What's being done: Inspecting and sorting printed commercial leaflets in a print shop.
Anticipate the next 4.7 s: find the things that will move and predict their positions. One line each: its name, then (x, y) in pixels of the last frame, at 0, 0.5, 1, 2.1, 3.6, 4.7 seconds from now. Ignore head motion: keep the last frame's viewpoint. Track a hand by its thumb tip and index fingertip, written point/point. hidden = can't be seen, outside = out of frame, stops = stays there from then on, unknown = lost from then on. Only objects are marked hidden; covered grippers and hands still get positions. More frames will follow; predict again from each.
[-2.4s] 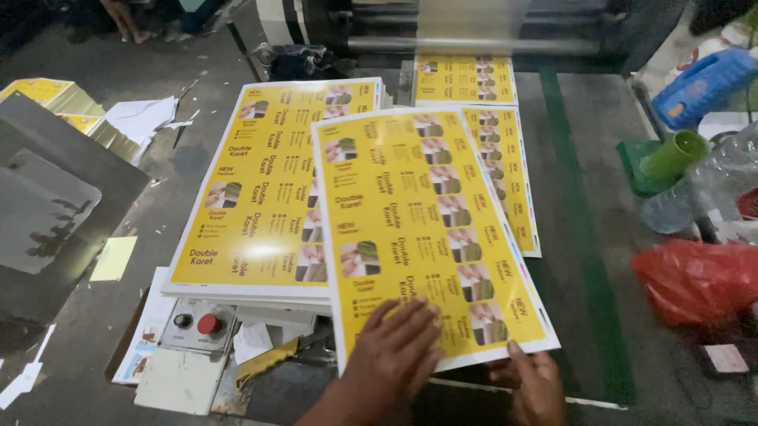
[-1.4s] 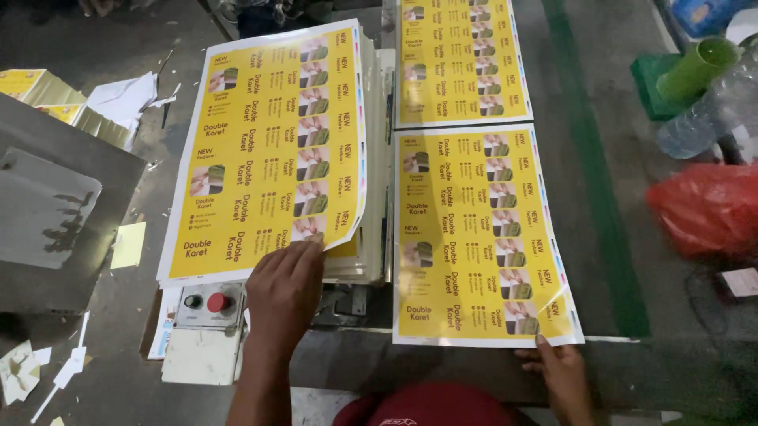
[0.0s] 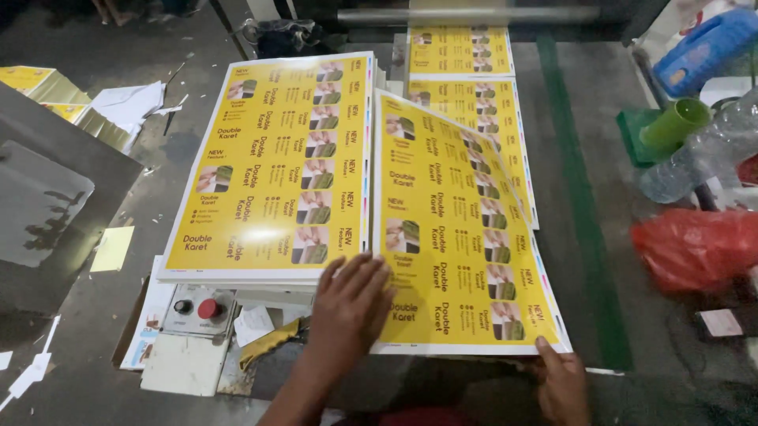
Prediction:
yellow printed leaflet sheet: (459, 227) (486, 261) (477, 250) (473, 77) stops
yellow printed leaflet sheet: (282, 156) (282, 156) (287, 159) (417, 219) (470, 231) (466, 58)
yellow printed leaflet sheet: hidden hidden hidden (262, 164) (304, 180) (465, 242)
left hand: (390, 290)/(387, 269) (338, 292)/(327, 259) (328, 279)/(328, 261) (459, 349)/(456, 316) (342, 285)/(342, 266) (361, 285)/(349, 252)
right hand: (542, 342)/(534, 340) (559, 385)/(547, 389) (540, 365)/(532, 365) (515, 337)/(504, 325) (532, 340)/(529, 333) (551, 357)/(545, 354)

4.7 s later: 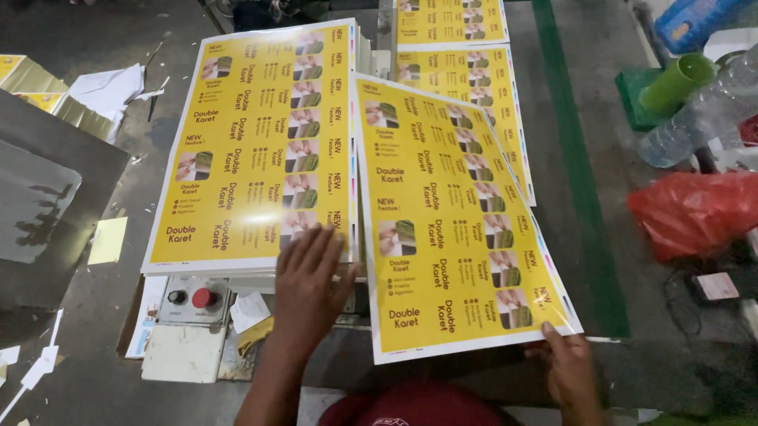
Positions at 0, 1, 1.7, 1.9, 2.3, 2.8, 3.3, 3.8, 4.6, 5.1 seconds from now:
yellow printed leaflet sheet: (456, 219) (463, 231) (438, 3) stops
yellow printed leaflet sheet: (263, 140) (276, 153) (327, 194) (379, 202) (436, 222) (480, 248) (468, 238) (460, 191) (443, 24) (443, 24)
yellow printed leaflet sheet: hidden hidden (207, 150) (207, 150) (207, 150) (207, 150) (269, 139) (253, 149) (374, 217) (471, 241)
left hand: (353, 267)/(338, 235) (332, 268)/(333, 250) (416, 305)/(415, 292) (473, 334)/(470, 314) (378, 271)/(373, 244) (337, 268)/(313, 234) (310, 245)/(309, 232) (302, 251)/(302, 238) (441, 334)/(438, 293) (345, 277)/(305, 225)
right hand: (548, 328)/(542, 325) (534, 339)/(526, 344) (496, 321)/(494, 299) (488, 332)/(480, 307) (543, 324)/(536, 319) (565, 351)/(559, 350) (543, 345)/(538, 343) (532, 294)/(529, 284) (522, 310)/(512, 303) (583, 347)/(578, 344)

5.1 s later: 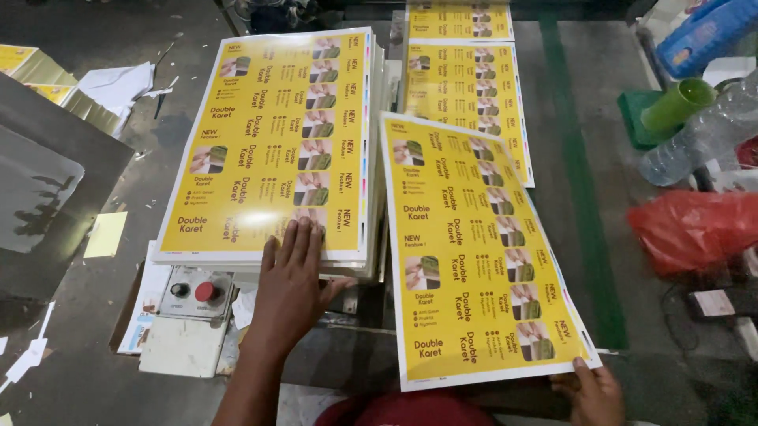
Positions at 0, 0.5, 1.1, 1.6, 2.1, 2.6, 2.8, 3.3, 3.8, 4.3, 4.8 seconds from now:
yellow printed leaflet sheet: (476, 251) (480, 263) (466, 202) (478, 48) stops
yellow printed leaflet sheet: (275, 140) (284, 140) (300, 168) (354, 189) (446, 212) (488, 254) (479, 254) (465, 210) (466, 84) stops
yellow printed leaflet sheet: hidden hidden hidden (277, 140) (277, 140) (277, 140) (279, 141) (277, 141) (350, 200) (414, 224) (491, 246)
left hand: (350, 281)/(314, 228) (309, 243)/(310, 228) (345, 261)/(345, 254) (424, 306)/(425, 289) (415, 297)/(408, 263) (332, 271)/(314, 238) (318, 258)/(317, 238) (308, 255)/(310, 234) (436, 306)/(433, 289) (412, 299)/(405, 261) (341, 266)/(314, 233)
right hand: (580, 364)/(575, 361) (568, 373)/(563, 371) (536, 291)/(539, 285) (486, 319)/(482, 297) (532, 322)/(524, 317) (563, 366)/(556, 372) (552, 366)/(543, 368) (523, 306)/(521, 306) (475, 331)/(471, 304) (534, 325)/(526, 311) (584, 370)/(578, 358)

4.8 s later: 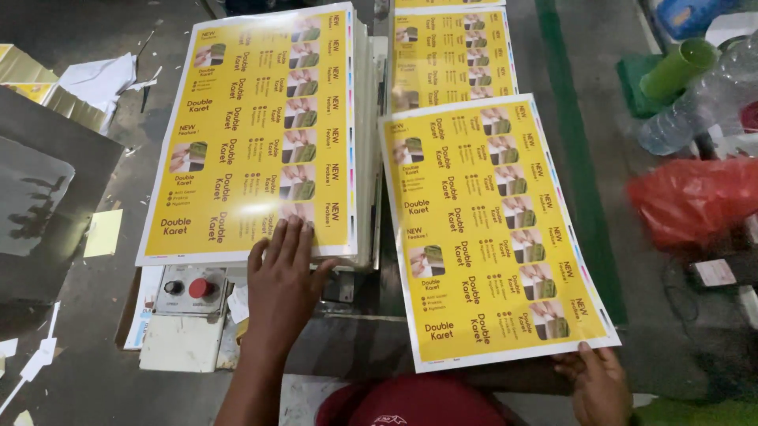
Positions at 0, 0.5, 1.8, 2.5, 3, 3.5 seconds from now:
yellow printed leaflet sheet: (488, 230) (473, 230) (456, 60) stops
yellow printed leaflet sheet: (258, 130) (259, 130) (397, 203) (492, 239) (463, 213) outside
yellow printed leaflet sheet: hidden hidden (225, 134) (263, 132) (271, 149) (309, 184)
left hand: (333, 260)/(303, 228) (302, 243)/(301, 227) (425, 312)/(414, 273) (315, 253)/(312, 233) (326, 254)/(324, 243) (402, 289)/(401, 274)
right hand: (586, 347)/(579, 335) (551, 344)/(548, 334) (516, 306)/(506, 298) (576, 348)/(570, 344) (534, 318)/(530, 312) (513, 309)/(512, 287)

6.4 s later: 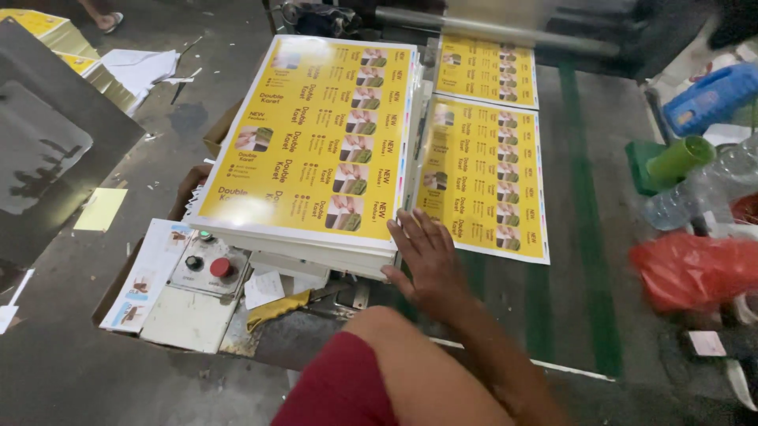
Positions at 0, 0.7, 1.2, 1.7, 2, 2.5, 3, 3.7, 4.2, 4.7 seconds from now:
yellow printed leaflet sheet: (320, 133) (352, 134) (536, 162) (522, 216) (507, 190) (565, 64) stops
yellow printed leaflet sheet: hidden hidden (403, 102) (403, 102) (403, 102) (429, 116) (483, 177) (513, 232) (506, 204) (570, 67)
yellow printed leaflet sheet: hidden hidden hidden hidden hidden hidden (304, 129) (304, 129) (341, 133) (395, 174)
right hand: (385, 266)/(390, 225) (447, 347)/(444, 320) (468, 316)/(460, 301) (513, 321)/(506, 319) (498, 285)/(494, 282) (473, 292)/(470, 279) (482, 309)/(475, 299) (531, 352)/(523, 349) (513, 308)/(509, 306) (472, 320)/(469, 301)

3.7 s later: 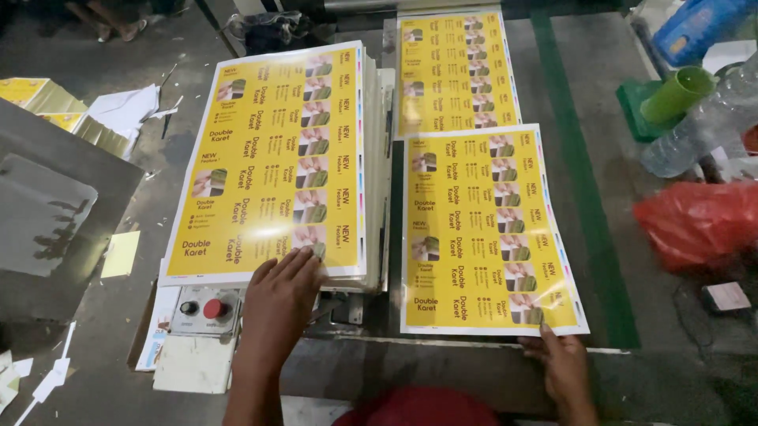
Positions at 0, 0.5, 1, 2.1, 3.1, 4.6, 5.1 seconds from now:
yellow printed leaflet sheet: (483, 225) (466, 199) (450, 66) (450, 66) (450, 66) hidden hidden
yellow printed leaflet sheet: (275, 156) (276, 161) (326, 202) (480, 244) (458, 72) stops
yellow printed leaflet sheet: hidden hidden (201, 170) (275, 157) (304, 186) (478, 246) (469, 206)
yellow printed leaflet sheet: hidden hidden hidden hidden (196, 172) (278, 156) (274, 162)
left hand: (322, 283)/(315, 262) (307, 274)/(309, 258) (404, 299)/(404, 282) (327, 282)/(317, 254) (369, 294)/(371, 283) (329, 271)/(324, 257) (310, 263)/(307, 253)
right hand: (546, 328)/(538, 326) (520, 285)/(517, 283) (474, 311)/(470, 289) (562, 349)/(554, 345) (505, 320)/(501, 302) (555, 358)/(548, 357) (541, 314)/(538, 308)

